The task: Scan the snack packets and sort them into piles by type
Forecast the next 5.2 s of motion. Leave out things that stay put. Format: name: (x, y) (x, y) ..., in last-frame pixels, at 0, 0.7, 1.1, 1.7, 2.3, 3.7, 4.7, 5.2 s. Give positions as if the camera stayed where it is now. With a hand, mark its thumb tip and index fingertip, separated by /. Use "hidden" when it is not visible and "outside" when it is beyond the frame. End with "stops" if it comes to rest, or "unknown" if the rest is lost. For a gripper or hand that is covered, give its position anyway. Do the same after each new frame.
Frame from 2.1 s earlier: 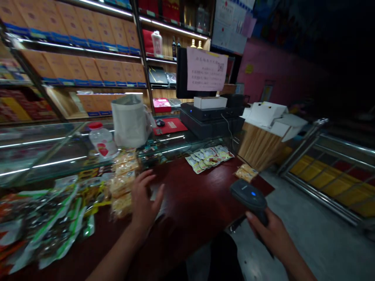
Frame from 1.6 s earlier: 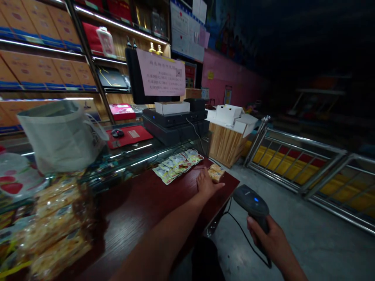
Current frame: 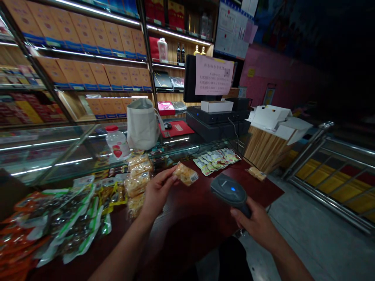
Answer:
dark gray barcode scanner: (230, 192) (227, 199) (231, 205) (235, 206) (238, 206) (269, 198) (278, 187) (230, 185)
clear-wrapped golden pastry packet: (186, 174) (186, 173) (181, 187) (141, 200) stops
clear-wrapped golden pastry packet: (257, 173) (257, 173) (257, 173) (257, 173) (257, 173) (257, 173) (241, 182) (220, 201)
left hand: (179, 176)/(178, 168) (179, 175)/(178, 168) (173, 191)/(170, 182) (133, 207)/(127, 207) (138, 206)/(127, 207) (221, 205)/(221, 185) (247, 188)/(233, 173) (216, 199)/(214, 189)
right hand: (229, 207)/(232, 209) (226, 213)/(224, 206) (231, 222)/(232, 219) (235, 221)/(236, 222) (238, 221)/(239, 223) (266, 211)/(267, 215) (272, 196)/(273, 201) (224, 203)/(225, 191)

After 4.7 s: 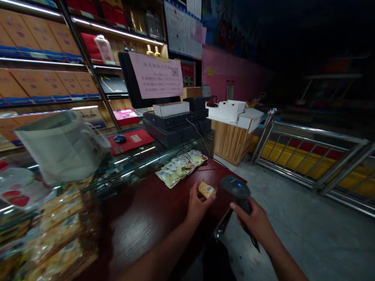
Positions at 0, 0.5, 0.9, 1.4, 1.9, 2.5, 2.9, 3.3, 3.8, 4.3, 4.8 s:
dark gray barcode scanner: (236, 189) (187, 205) (175, 214) (163, 232) (170, 233) (179, 233) (184, 228) (197, 200) (212, 180) (205, 176) (191, 193)
clear-wrapped golden pastry packet: (206, 190) (172, 233) (115, 221) (111, 219) (78, 219) (45, 222) (49, 219) stops
light green and white snack pouch: hidden hidden hidden hidden hidden hidden hidden hidden (172, 170) (173, 171) (167, 212)
left hand: (213, 196)/(199, 181) (165, 234)/(168, 217) (104, 227)/(108, 217) (96, 227)/(98, 217) (54, 235)/(54, 228) (19, 240)/(15, 252) (16, 241)/(10, 255) (150, 214)/(153, 207) (182, 174)/(181, 168) (169, 184)/(174, 184) (154, 239)/(151, 240)
right hand: (231, 202)/(234, 205) (179, 232)/(184, 213) (168, 236)/(176, 229) (157, 257)/(162, 238) unknown

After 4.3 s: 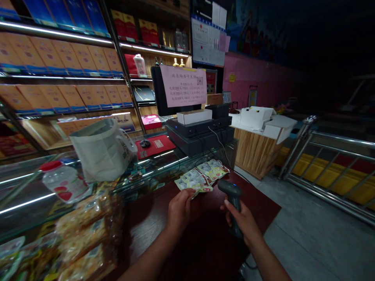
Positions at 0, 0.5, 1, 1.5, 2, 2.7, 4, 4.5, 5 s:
dark gray barcode scanner: (231, 193) (215, 211) (210, 237) (205, 259) outside outside outside (214, 257) (250, 253)
light green and white snack pouch: (195, 182) (193, 226) (188, 250) (185, 270) (175, 256) (173, 249) outside outside outside
left hand: (190, 196)/(196, 196) (175, 264)/(171, 262) outside outside outside outside outside outside (196, 184)/(193, 186)
right hand: (224, 200)/(225, 200) (200, 232)/(206, 220) (190, 266)/(201, 246) outside/(198, 272) outside outside outside (217, 278)/outside (256, 276)/outside

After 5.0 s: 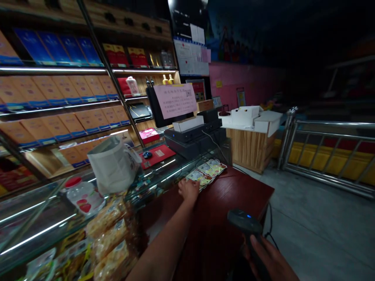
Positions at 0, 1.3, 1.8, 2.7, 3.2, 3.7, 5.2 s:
dark gray barcode scanner: (246, 223) (224, 232) (224, 265) (210, 278) (243, 278) (237, 268) (229, 190)
light green and white snack pouch: (191, 182) (195, 262) (188, 255) (184, 257) outside outside outside
light green and white snack pouch: hidden (193, 192) (193, 192) (193, 192) (193, 192) (193, 192) (194, 182)
left hand: (198, 182)/(196, 184) (192, 278)/outside (183, 269)/(184, 276) (180, 269)/(180, 277) outside outside (190, 191)/(190, 194)
right hand: (251, 235)/(244, 252) (212, 257)/(221, 245) outside outside outside outside (226, 193)/(223, 197)

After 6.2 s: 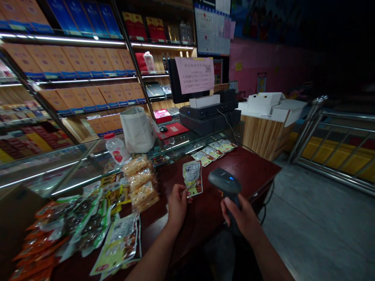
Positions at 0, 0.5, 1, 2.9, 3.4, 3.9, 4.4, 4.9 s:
dark gray barcode scanner: (226, 183) (220, 190) (222, 193) (231, 198) (238, 171) (236, 166) (238, 167) (222, 179)
light green and white snack pouch: (193, 178) (194, 178) (195, 178) (117, 239) (116, 232) stops
light green and white snack pouch: (201, 158) (201, 158) (201, 158) (201, 158) (201, 158) (203, 154) (199, 161) (184, 200)
left hand: (188, 188)/(185, 190) (189, 189)/(187, 191) (189, 189)/(187, 191) (91, 243)/(82, 249) (200, 181)/(200, 178) (201, 158)/(196, 160) (196, 164)/(195, 168) (179, 207)/(176, 212)
right hand: (223, 198)/(223, 205) (218, 205)/(221, 216) (220, 208)/(224, 219) (229, 211)/(226, 211) (235, 175)/(231, 179) (232, 169)/(232, 179) (231, 170)/(232, 180) (215, 187)/(217, 188)

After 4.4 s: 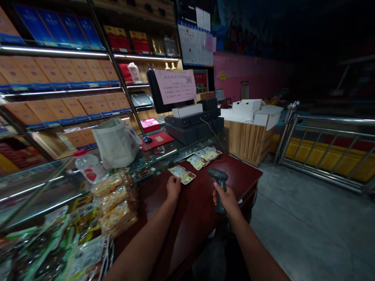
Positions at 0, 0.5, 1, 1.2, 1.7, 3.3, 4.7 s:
dark gray barcode scanner: (219, 178) (202, 192) (194, 200) (199, 201) (180, 218) (217, 213) hidden
light green and white snack pouch: (182, 174) (162, 220) (164, 216) (161, 213) (161, 211) outside hidden
left hand: (180, 177)/(179, 181) (156, 230)/(153, 236) (161, 232)/(161, 236) (159, 229)/(156, 236) (160, 229)/(157, 234) outside (214, 153)/(207, 150)
right hand: (213, 181)/(215, 191) (194, 202)/(199, 202) (184, 217)/(192, 215) (190, 217)/(194, 220) (178, 236)/(183, 250) (215, 229)/(213, 231) unknown

